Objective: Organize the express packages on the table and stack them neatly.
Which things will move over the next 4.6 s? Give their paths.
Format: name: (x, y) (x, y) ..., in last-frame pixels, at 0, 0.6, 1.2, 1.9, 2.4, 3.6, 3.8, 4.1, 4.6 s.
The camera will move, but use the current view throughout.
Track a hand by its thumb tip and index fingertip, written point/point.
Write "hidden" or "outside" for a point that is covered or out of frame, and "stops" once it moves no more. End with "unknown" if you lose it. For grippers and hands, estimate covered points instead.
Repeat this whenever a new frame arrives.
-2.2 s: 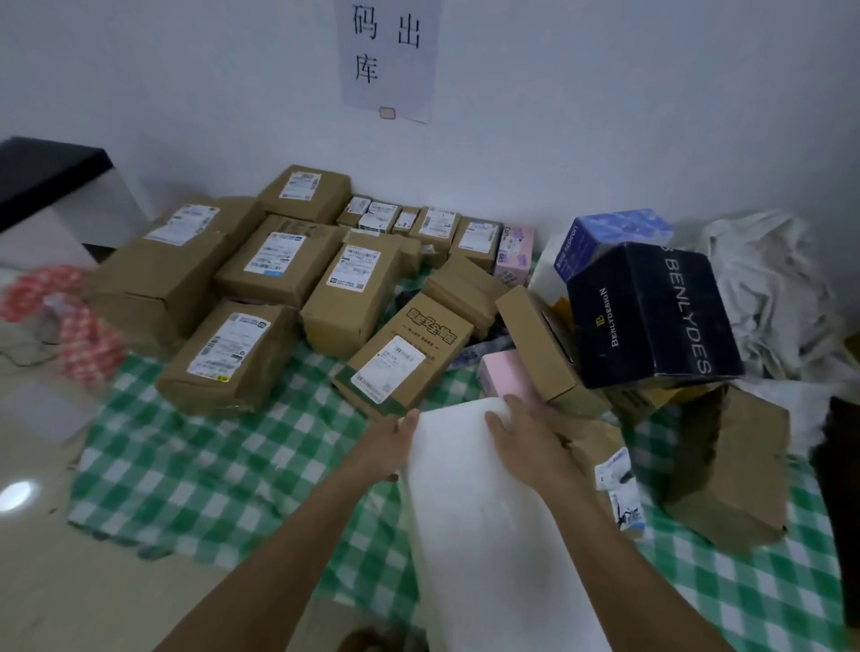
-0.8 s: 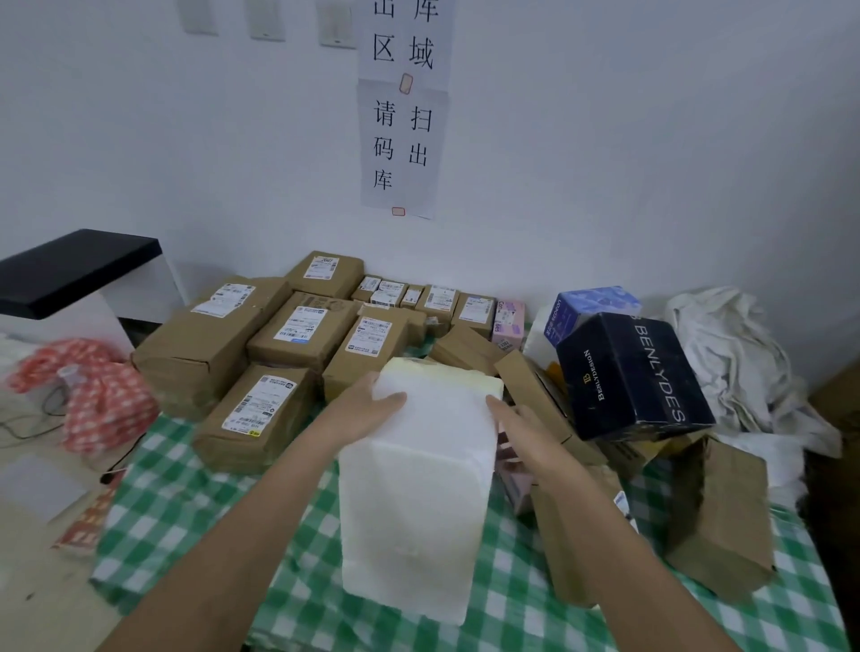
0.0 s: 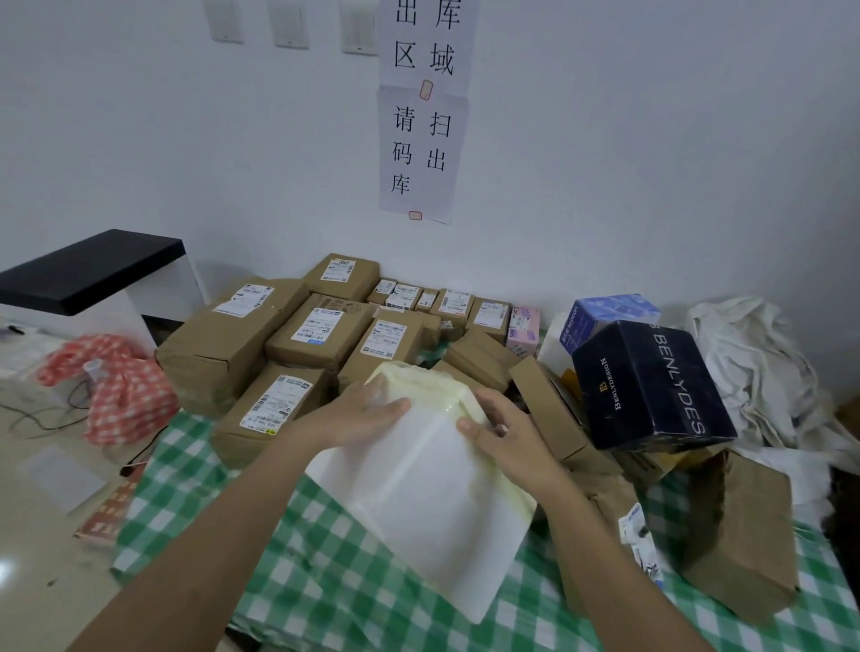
large white foam box with pink label: (423, 484) (396, 510) (388, 506) (375, 523) (264, 509) (186, 492) (181, 489) (174, 497) (174, 497)
left hand: (411, 397)/(388, 372) (392, 407)/(384, 387) (330, 436)/(324, 399) (314, 465)/(281, 457) (182, 446)/(147, 439) (183, 458)/(198, 444) (204, 447)/(201, 444) (263, 423)/(262, 413) (383, 436)/(380, 432)
right hand: (461, 422)/(460, 396) (466, 464)/(471, 471) (465, 463)/(475, 483) (438, 483)/(441, 502) (320, 470)/(322, 476) (238, 460)/(285, 477) (263, 466)/(301, 469) (341, 478)/(352, 471) (441, 469)/(447, 470)

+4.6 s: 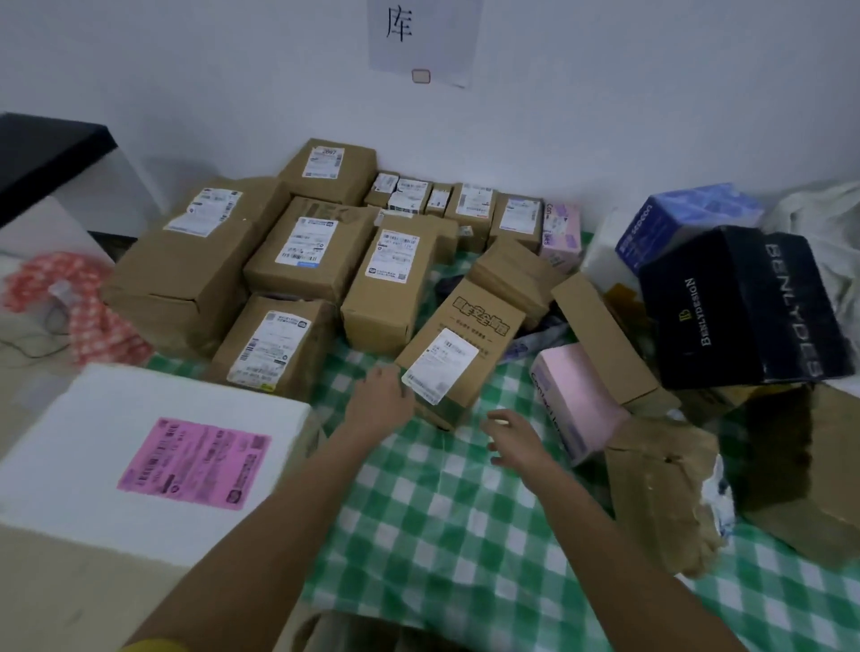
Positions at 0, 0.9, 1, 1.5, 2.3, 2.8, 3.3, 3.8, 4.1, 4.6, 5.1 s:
flat printed cardboard box with green stripe: (454, 354) (454, 364) (463, 368) (468, 354) (443, 339) (425, 392) (397, 396) (400, 393) stops
left hand: (409, 387)/(404, 380) (415, 370)/(394, 372) (420, 373)/(397, 372) (424, 270)/(365, 231) (385, 282)/(363, 295) (342, 319)/(344, 326) (348, 336)/(348, 338) (406, 337)/(406, 344) (475, 325)/(477, 327) (660, 259)/(656, 259) (704, 210)/(672, 198)
right hand: (482, 420)/(486, 417) (463, 379)/(475, 381) (468, 385)/(485, 382) (507, 361)/(504, 333) (499, 335)/(507, 339) (483, 379)/(501, 365) (451, 385)/(459, 387) (484, 381)/(487, 364) (524, 355)/(518, 342) (728, 267)/(718, 249) (770, 199)/(759, 187)

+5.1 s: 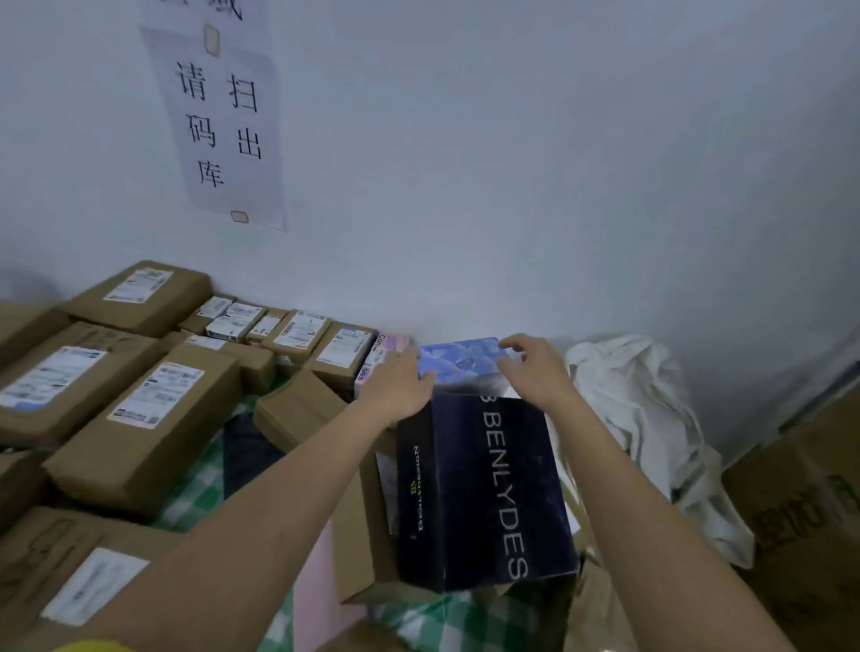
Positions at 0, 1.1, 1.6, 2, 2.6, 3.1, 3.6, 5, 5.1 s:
blue and white printed box: (464, 366) (428, 319) (366, 343) (284, 339) (186, 496) outside outside outside outside
left hand: (432, 369)/(418, 351) (429, 324)/(396, 300) (343, 379)/(322, 308) (228, 409)/(145, 309) (74, 467)/(104, 463) (16, 627)/(39, 618) outside outside/(42, 617) (70, 649)/(107, 609)
right hand: (498, 359)/(496, 346) (501, 309)/(496, 302) (425, 298)/(400, 330) (274, 377)/(309, 343) (153, 537)/(206, 520) outside outside outside outside

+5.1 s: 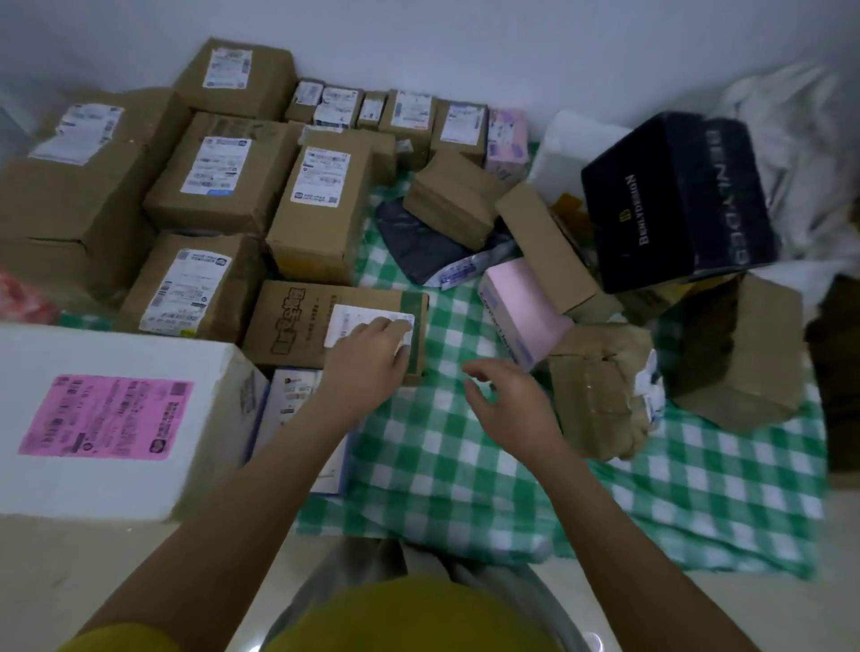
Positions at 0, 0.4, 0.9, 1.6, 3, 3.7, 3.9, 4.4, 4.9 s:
crumpled brown taped parcel: (605, 390) (605, 390) (617, 395) (548, 427) (421, 458) (459, 453) stops
dark navy BENLYDESIGN box: (679, 202) (679, 202) (679, 202) (679, 202) (679, 202) (679, 202) (684, 204) (703, 215) (721, 228)
left hand: (405, 342)/(407, 323) (557, 363)/(551, 340) (642, 376)/(556, 328) (537, 359)/(468, 342) (436, 366)/(427, 363) (653, 218)/(645, 211) (665, 166)/(629, 166) (692, 130)/(638, 180) (648, 141)/(659, 154)
right hand: (466, 382)/(463, 370) (616, 395)/(648, 360) (619, 439)/(660, 362) (558, 401)/(547, 396) (530, 392)/(526, 384) (753, 192)/(742, 182) (748, 154)/(747, 135) (788, 122)/(768, 135) outside/(816, 146)

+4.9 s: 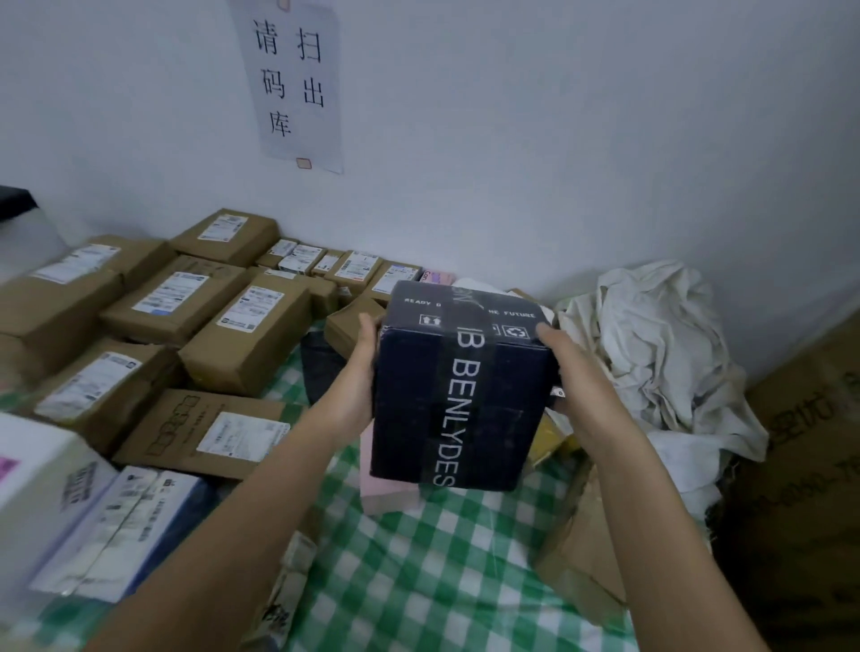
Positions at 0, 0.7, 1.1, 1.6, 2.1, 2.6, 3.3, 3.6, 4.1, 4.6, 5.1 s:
dark navy BENLYDESIGN box: (460, 387) (332, 540) (341, 602) (375, 646) (364, 632) (368, 648) hidden hidden hidden hidden hidden
small white foam box with yellow tape: (481, 286) (481, 286) (481, 286) (481, 286) (481, 286) (481, 286) (481, 286) (481, 286) (502, 316) (495, 314) (494, 315)
left hand: (367, 314)/(416, 323) (286, 441)/(299, 424) (273, 565)/(280, 506) (343, 612)/(346, 560) (350, 599)/(333, 555) (436, 448)/(441, 440) (497, 292)/(499, 284) (495, 290)/(479, 277) (498, 298)/(469, 281) (497, 297)/(470, 280) (455, 301)/(441, 296)
right hand: (538, 325)/(519, 331) (454, 472)/(433, 474) (423, 577)/(423, 564) (443, 642)/outside (427, 608)/(453, 606) (490, 474)/(493, 460) (547, 307)/(546, 301) (538, 303)/(543, 298) (522, 291)/(522, 295) (500, 328)/(509, 284) (508, 318)/(549, 304)

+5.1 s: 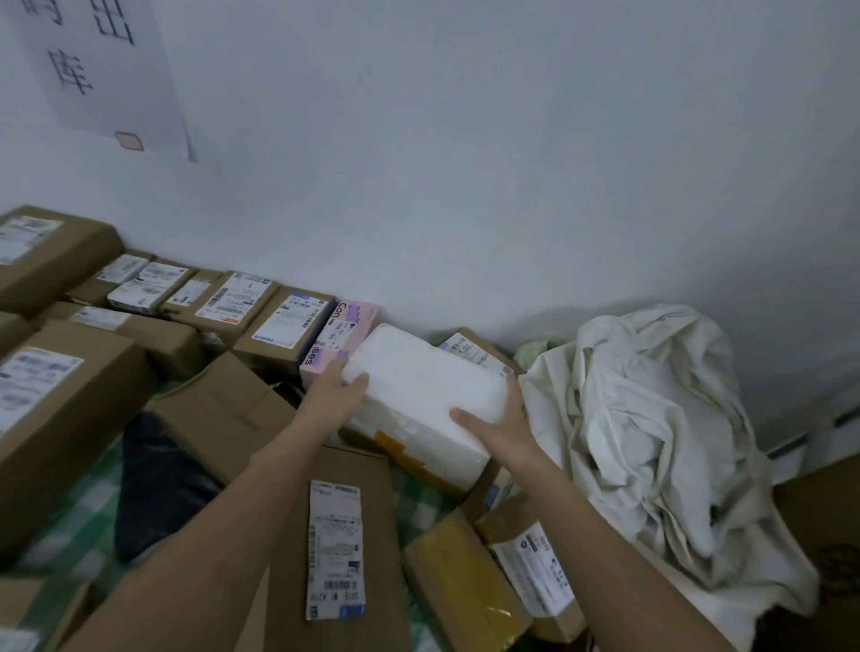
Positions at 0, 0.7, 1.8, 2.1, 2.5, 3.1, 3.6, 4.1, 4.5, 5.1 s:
small white foam box with yellow tape: (421, 407) (439, 380) (418, 428) (447, 441) (445, 426) (320, 376) (211, 407) (204, 406) (217, 390) (217, 390)
left hand: (366, 373)/(348, 358) (373, 326)/(358, 312) (297, 352)/(302, 366) (315, 369)/(327, 363) (338, 357)/(335, 347) (216, 320)/(179, 323) (153, 370)/(151, 364) (290, 401)/(280, 357) (376, 338)/(346, 335) (410, 322)/(399, 310)
right hand: (445, 406)/(509, 370) (489, 378)/(531, 351) (478, 454)/(534, 337) (536, 422)/(522, 399) (582, 400)/(511, 408) (452, 341)/(431, 361) (324, 341)/(327, 350) (388, 355)/(382, 357) (454, 384)/(458, 364) (456, 389)/(482, 330)

